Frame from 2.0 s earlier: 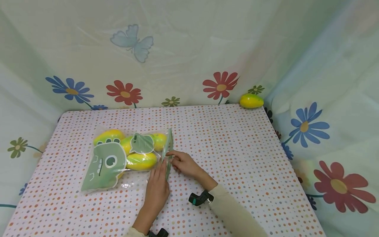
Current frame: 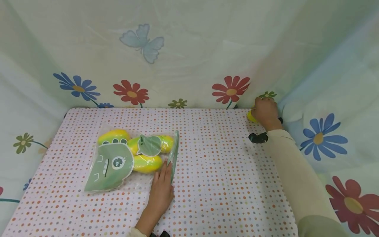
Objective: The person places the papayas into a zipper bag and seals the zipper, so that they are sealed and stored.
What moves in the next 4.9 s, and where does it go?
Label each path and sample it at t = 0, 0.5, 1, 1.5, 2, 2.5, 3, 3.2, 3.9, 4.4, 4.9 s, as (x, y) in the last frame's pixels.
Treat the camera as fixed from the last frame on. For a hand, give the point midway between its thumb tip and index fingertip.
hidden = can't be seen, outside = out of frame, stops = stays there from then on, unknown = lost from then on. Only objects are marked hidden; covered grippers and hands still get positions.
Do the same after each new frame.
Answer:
yellow-green papaya: (259, 115) (266, 124) (250, 124) (216, 142) (178, 160) (160, 166) stops
left hand: (179, 175) (179, 175) (179, 175) (180, 170) (183, 169) (185, 173) (186, 178) (185, 185) (185, 194) (181, 199) (183, 197)
right hand: (264, 109) (265, 124) (259, 116) (230, 134) (196, 154) (184, 160) (192, 173) (190, 183) (183, 200) (184, 198) (187, 189)

